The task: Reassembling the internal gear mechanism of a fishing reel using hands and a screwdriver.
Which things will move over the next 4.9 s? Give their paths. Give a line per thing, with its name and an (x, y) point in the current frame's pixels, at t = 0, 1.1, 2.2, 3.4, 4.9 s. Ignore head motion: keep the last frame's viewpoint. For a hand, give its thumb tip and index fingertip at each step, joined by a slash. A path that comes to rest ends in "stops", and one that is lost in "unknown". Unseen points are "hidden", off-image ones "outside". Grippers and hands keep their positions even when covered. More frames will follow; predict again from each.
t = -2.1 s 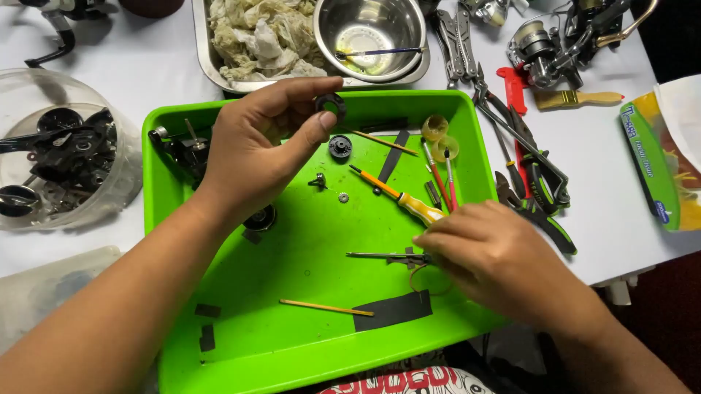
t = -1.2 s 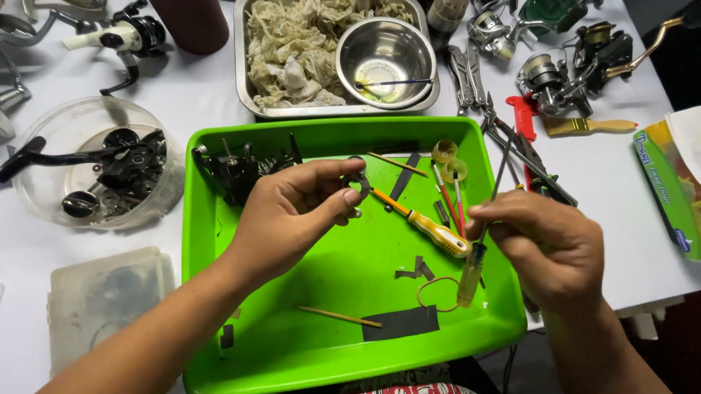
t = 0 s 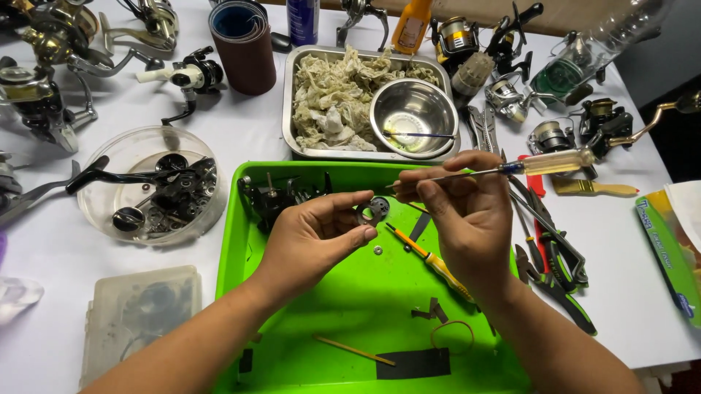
screwdriver with clear amber handle: (499, 170) (468, 172) (470, 185) (472, 185) (476, 192)
right hand: (425, 188)/(449, 172) (406, 197)/(423, 185) (405, 203)/(424, 195) (408, 200)/(428, 194) (412, 205)/(432, 199)

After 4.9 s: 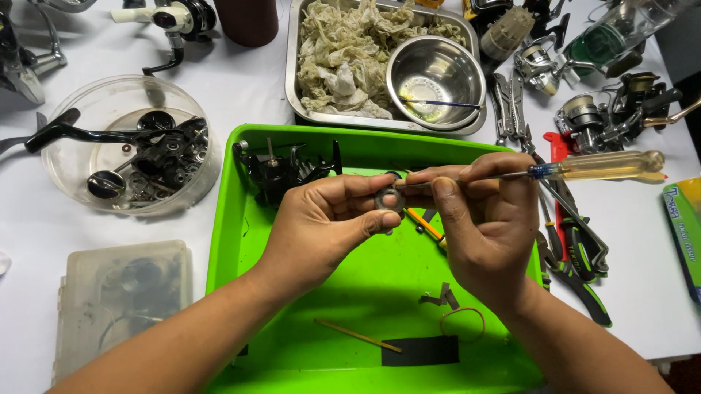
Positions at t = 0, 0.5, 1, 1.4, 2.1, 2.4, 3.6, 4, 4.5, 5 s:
small metal ring-shaped reel part: (389, 200) (388, 200) (388, 197) (384, 194) (379, 205) (378, 204) (370, 191) (365, 184) stops
screwdriver with clear amber handle: (528, 173) (525, 174) (529, 173) (529, 176) (512, 180) (506, 167) (498, 173) (492, 162) (494, 167) (497, 161)
left hand: (394, 222)/(393, 181) (394, 223)/(394, 180) (394, 217)/(389, 174) (387, 211)/(388, 186) (376, 196)/(385, 194) (377, 197)/(384, 193) (372, 191)/(382, 166) (373, 193)/(375, 164) (370, 189)/(367, 165) (372, 192)/(377, 167)
right hand: (443, 185)/(470, 179) (437, 187)/(464, 181) (442, 185)/(471, 179) (440, 185)/(469, 180) (426, 191)/(454, 185) (426, 184)/(449, 176) (418, 191)/(440, 180) (415, 186)/(437, 174) (413, 186)/(439, 173) (417, 181)/(443, 171)

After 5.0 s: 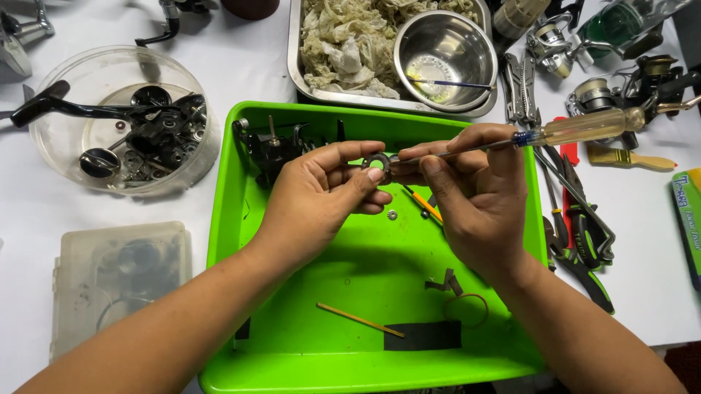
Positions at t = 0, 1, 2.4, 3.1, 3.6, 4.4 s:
screwdriver with clear amber handle: (515, 140) (506, 150) stops

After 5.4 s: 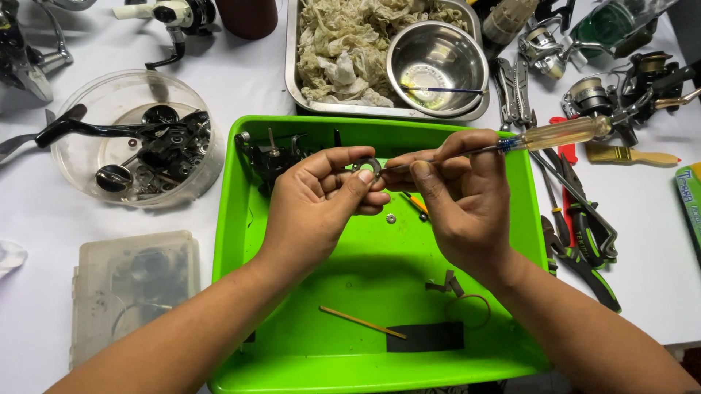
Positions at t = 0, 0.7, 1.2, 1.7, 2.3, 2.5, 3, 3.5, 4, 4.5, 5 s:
screwdriver with clear amber handle: (497, 147) (495, 150) (498, 149) (499, 164) (494, 165) (500, 162) stops

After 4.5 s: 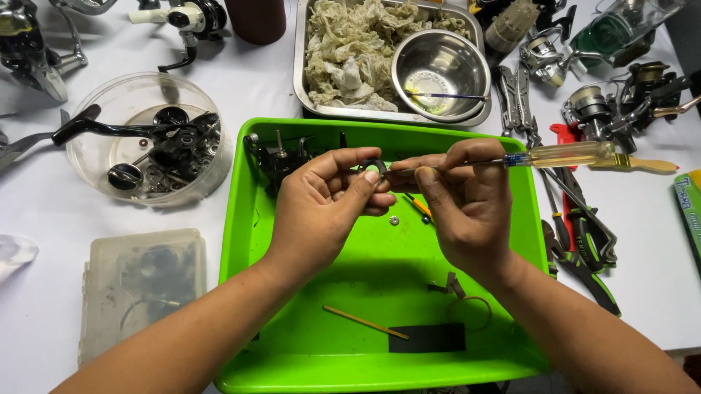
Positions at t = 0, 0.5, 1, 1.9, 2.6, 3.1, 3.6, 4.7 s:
screwdriver with clear amber handle: (503, 161) (504, 164) (507, 162) (504, 163) (506, 160) (505, 171) (505, 180) (509, 177)

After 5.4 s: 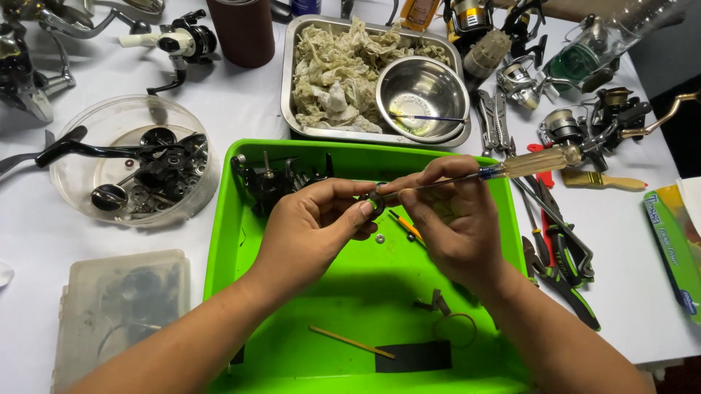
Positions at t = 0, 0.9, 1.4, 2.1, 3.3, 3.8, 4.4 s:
screwdriver with clear amber handle: (481, 173) (482, 183) (477, 198) (466, 203) (479, 207) (475, 196) (475, 201)
left hand: (372, 209)/(377, 190) (374, 215)/(371, 185) stops
right hand: (406, 196)/(425, 184) (406, 197)/(428, 190) (400, 203)/(423, 197) (394, 208)/(414, 203) (402, 209)/(425, 204) (398, 204)/(419, 201) (398, 205)/(419, 204)

